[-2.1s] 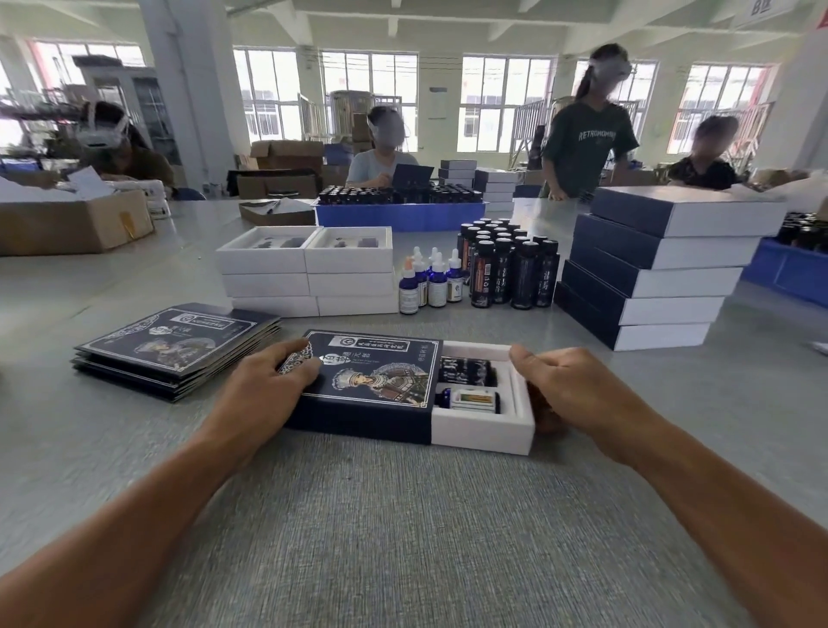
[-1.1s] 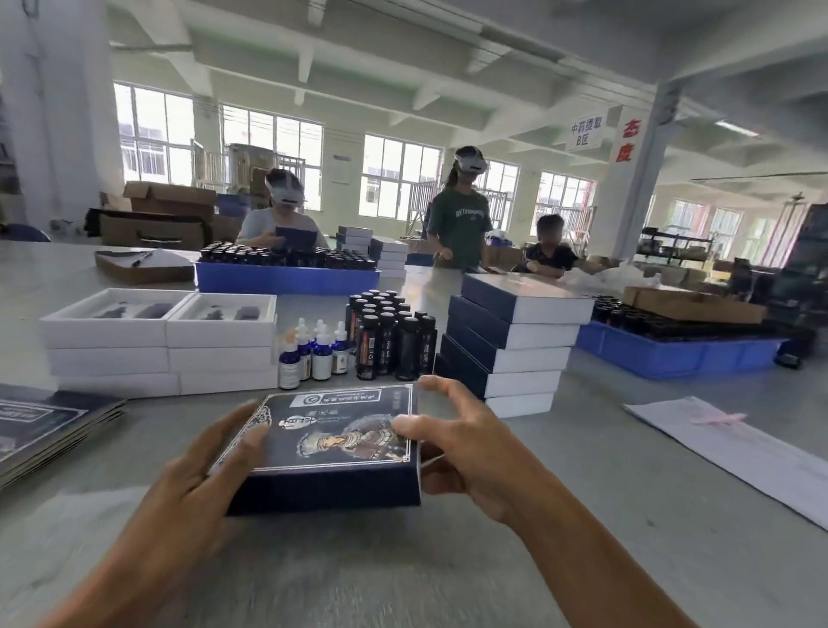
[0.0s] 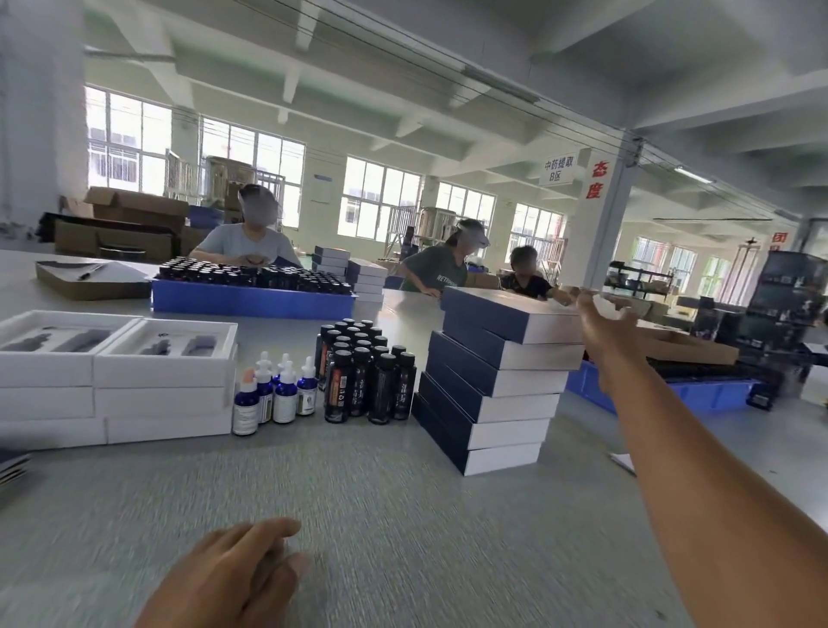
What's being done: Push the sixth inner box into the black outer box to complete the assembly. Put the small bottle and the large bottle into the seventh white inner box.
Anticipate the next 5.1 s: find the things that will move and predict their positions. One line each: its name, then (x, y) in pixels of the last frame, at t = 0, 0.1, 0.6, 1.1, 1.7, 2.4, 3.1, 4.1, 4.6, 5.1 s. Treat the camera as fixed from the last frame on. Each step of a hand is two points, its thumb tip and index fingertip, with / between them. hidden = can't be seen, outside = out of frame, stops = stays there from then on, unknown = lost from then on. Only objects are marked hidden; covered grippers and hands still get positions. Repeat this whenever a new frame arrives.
black printed outer box sleeve: (498, 315) (499, 315) (479, 309) stops
white inner box: (554, 329) (550, 329) (527, 329) stops
white inner box: (54, 347) (54, 347) (54, 347) (54, 347) (54, 347) (54, 351) (186, 545) (235, 561) (201, 577) (231, 560)
small blue dropper bottle: (246, 408) (246, 408) (246, 408) (246, 408) (247, 402) (250, 411) (286, 444) (181, 594) (183, 627) (250, 535)
left hand: (305, 573)/(312, 530) (303, 576)/(309, 536) (305, 534)/(307, 502) (274, 561)/(276, 535) (231, 535)/(242, 509) (5, 367)/(25, 343) outside/(235, 554) (129, 521)/(151, 495) (159, 558)/(195, 539) (203, 567)/(227, 551)
right hand: (582, 295)/(613, 310) (570, 301)/(581, 318) (547, 303)/(536, 317) (272, 459)/(279, 464) (234, 415)/(256, 417) (234, 431)/(243, 430) (265, 466)/(277, 469) (157, 577)/(159, 573) (145, 596)/(163, 618) (281, 480)/(261, 488)

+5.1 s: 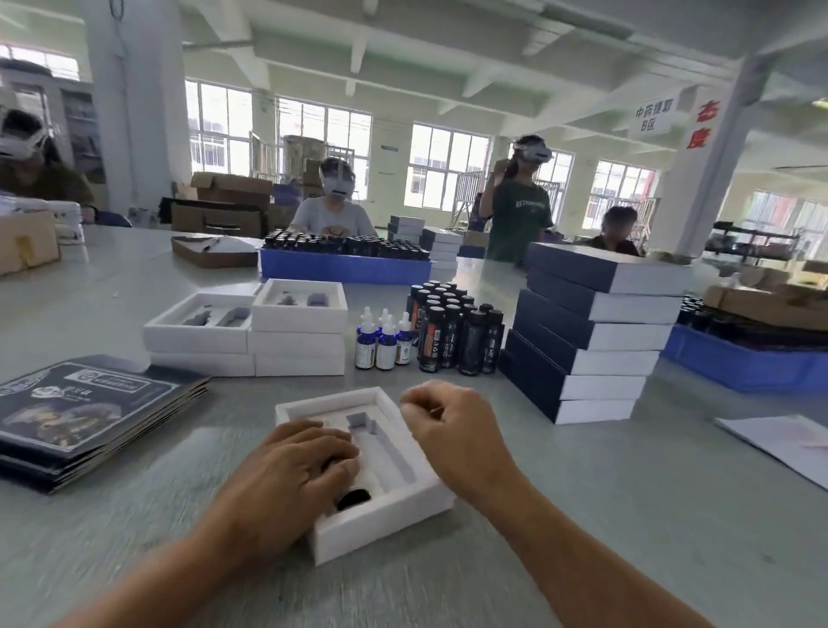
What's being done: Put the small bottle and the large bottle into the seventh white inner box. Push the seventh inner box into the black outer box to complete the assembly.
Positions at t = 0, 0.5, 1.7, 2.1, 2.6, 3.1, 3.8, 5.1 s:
white inner box: (365, 466) (387, 424) (370, 427) (379, 428) (355, 450) (353, 462) (263, 444) (474, 440)
small blue dropper bottle: (349, 496) (349, 496) (349, 496) (349, 496) (356, 479) (363, 463) (273, 444) (492, 441)
large black bottle: (432, 339) (432, 337) (393, 402) (394, 411) (379, 419) (357, 427) (274, 413) (473, 417)
black printed outer box sleeve: (78, 408) (78, 408) (78, 408) (78, 408) (78, 408) (78, 408) (103, 402) (284, 441)
left hand: (358, 459)/(368, 454) (375, 412)/(387, 405) (372, 415)/(389, 407) (373, 417)/(385, 410) (417, 455)/(391, 435) (151, 361)/(149, 343) (63, 369)/(13, 355) (210, 415)/(210, 390)
right hand: (407, 404)/(391, 408) (415, 358)/(434, 369) (377, 405)/(395, 394) (388, 412)/(401, 424) (397, 423)/(379, 407) (390, 411)/(369, 386) (303, 405)/(288, 390) (527, 428)/(538, 442)

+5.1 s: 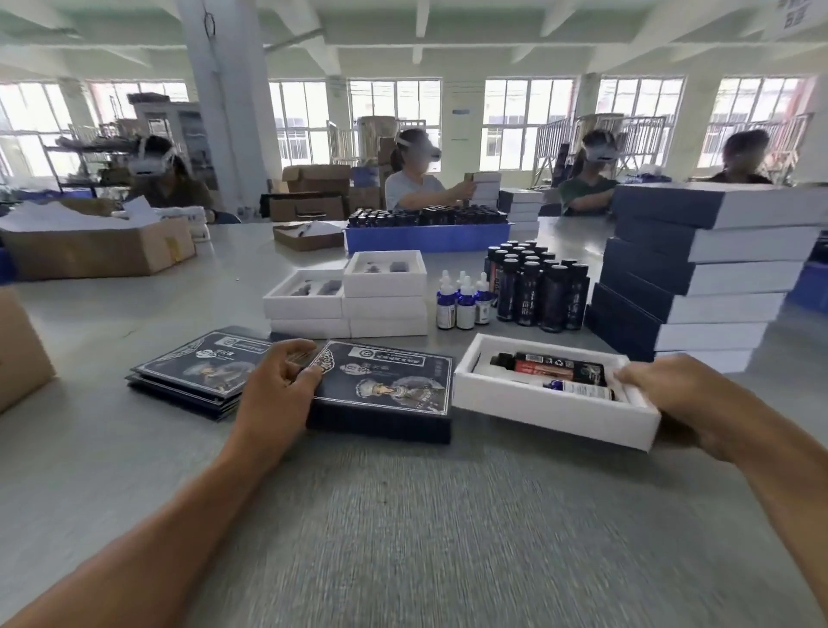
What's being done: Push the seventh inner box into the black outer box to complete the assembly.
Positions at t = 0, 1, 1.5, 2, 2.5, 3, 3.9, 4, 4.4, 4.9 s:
white inner box: (554, 388) (521, 411) (532, 413) (512, 409) (496, 410) (515, 412) hidden hidden hidden hidden
small blue dropper bottle: (572, 388) (533, 414) (545, 417) (510, 413) hidden hidden hidden hidden hidden hidden
large black bottle: (554, 369) (515, 389) (525, 392) (494, 386) hidden hidden hidden hidden hidden hidden
black printed outer box sleeve: (378, 388) (367, 393) (377, 396) (383, 396) (413, 399) (434, 407) (757, 410) (748, 408) (744, 406) (738, 392)
left hand: (318, 365)/(316, 344) (300, 366)/(304, 349) (310, 371)/(317, 354) (337, 373)/(326, 342) (375, 380)/(356, 351) (403, 393)/(389, 369) (557, 411)/(540, 373) (556, 416)/(543, 378) (761, 500)/(749, 441) (768, 470)/(753, 402)
right hand: (613, 379)/(625, 393) (565, 394)/(577, 396) (574, 394)/(584, 393) (546, 385)/(545, 404) (484, 405)/(485, 409) (450, 458)/(463, 388) (745, 443)/(825, 447) (738, 438)/(814, 440) (742, 436)/(820, 435) (739, 433)/(811, 425)

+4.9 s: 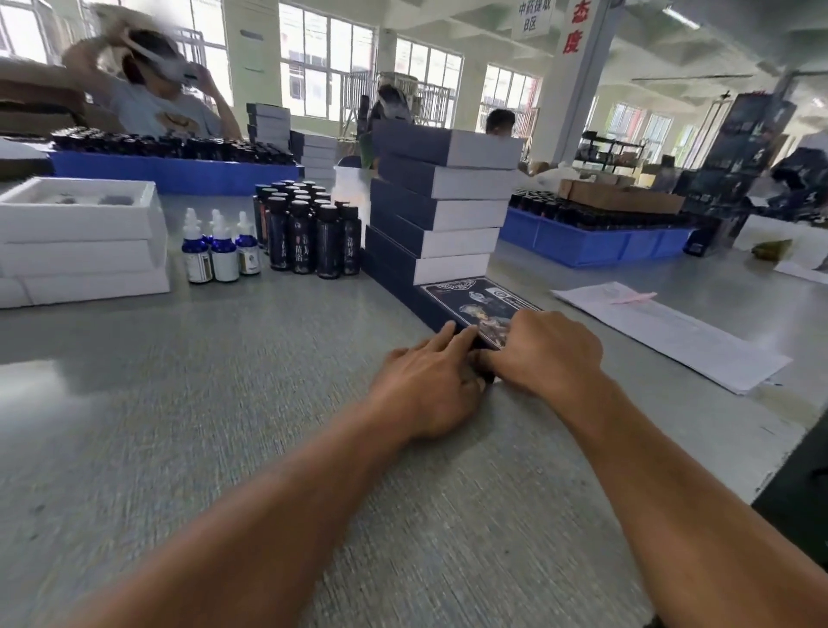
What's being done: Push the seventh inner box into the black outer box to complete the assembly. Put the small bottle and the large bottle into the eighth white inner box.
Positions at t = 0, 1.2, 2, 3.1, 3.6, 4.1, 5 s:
black printed outer box sleeve: (476, 315) (457, 295) stops
white inner box: (80, 210) (80, 210) (80, 210) (80, 210) (77, 200) (117, 322) (147, 365)
small blue dropper bottle: (247, 249) (247, 249) (242, 245) (234, 275) (226, 286) (250, 283) (128, 362)
left hand: (481, 373)/(474, 319) (198, 360)/(204, 345) (122, 349)/(117, 346) (119, 352)/(115, 336) (27, 219)/(42, 178) (105, 387)/(138, 349) (66, 388)/(94, 340)
right hand: (465, 347)/(510, 331) (352, 348)/(368, 339) (247, 264)/(256, 261) (222, 291)/(243, 285) (215, 304)/(223, 309) (233, 299)/(240, 308) (81, 353)/(124, 329)

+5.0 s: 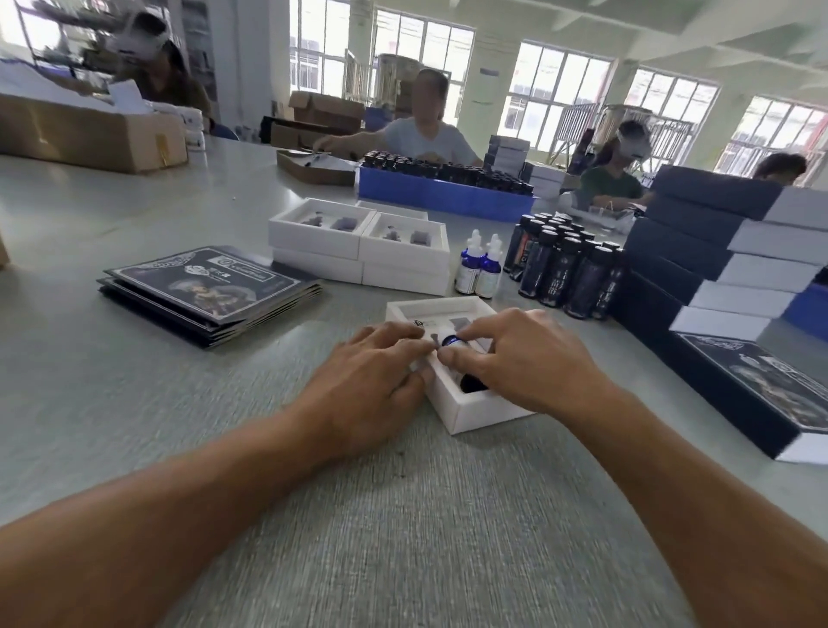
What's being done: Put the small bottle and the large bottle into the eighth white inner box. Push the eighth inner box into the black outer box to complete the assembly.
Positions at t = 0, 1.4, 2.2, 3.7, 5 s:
white inner box: (459, 363) (498, 337) (496, 341) (475, 340) (466, 373)
small blue dropper bottle: (459, 359) (497, 360) (497, 360) hidden (474, 372)
large black bottle: (589, 282) (589, 282) (561, 265) (498, 333) (477, 347)
black printed outer box sleeve: (210, 282) (210, 282) (210, 282) (210, 282) (237, 290)
left hand: (424, 366)/(438, 333) (522, 389)/(514, 336) (519, 391)/(511, 342) (515, 392)/(505, 339) (211, 263)/(176, 257)
right hand: (437, 342)/(451, 328) (575, 302)/(598, 306) (548, 277)/(573, 280) (509, 329)/(512, 354) (516, 371)/(501, 346)

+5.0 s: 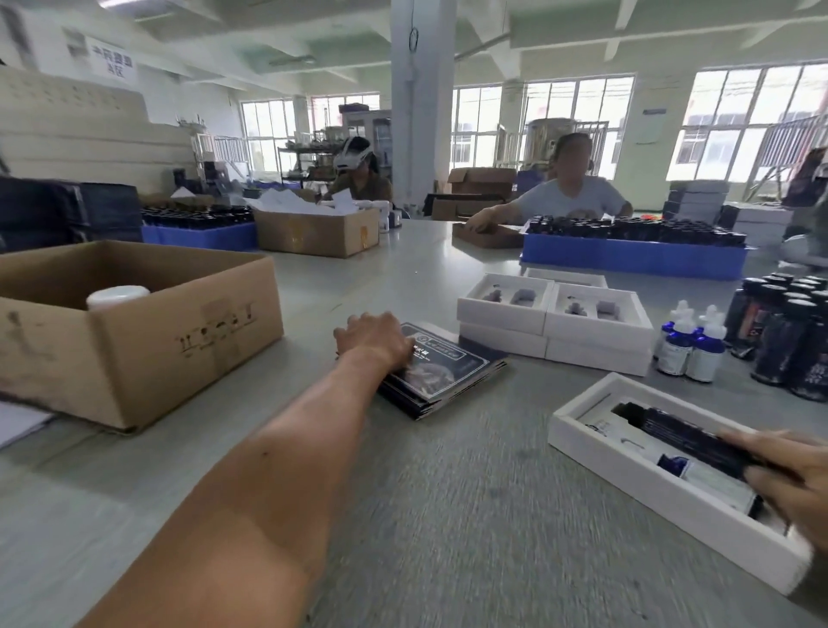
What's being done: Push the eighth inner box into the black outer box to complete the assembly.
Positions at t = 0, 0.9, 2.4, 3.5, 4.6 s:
white inner box: (679, 473) (805, 506) outside outside outside
small blue dropper bottle: (699, 477) outside outside outside hidden
large black bottle: (692, 440) (824, 475) outside outside hidden
black printed outer box sleeve: (433, 361) (706, 506) (626, 443) (634, 453) outside
left hand: (415, 338)/(387, 331) (641, 464)/(605, 412) (547, 387)/(546, 368) (581, 406)/(556, 373) outside/(820, 437)
right hand: (766, 484)/(735, 446) outside outside outside outside

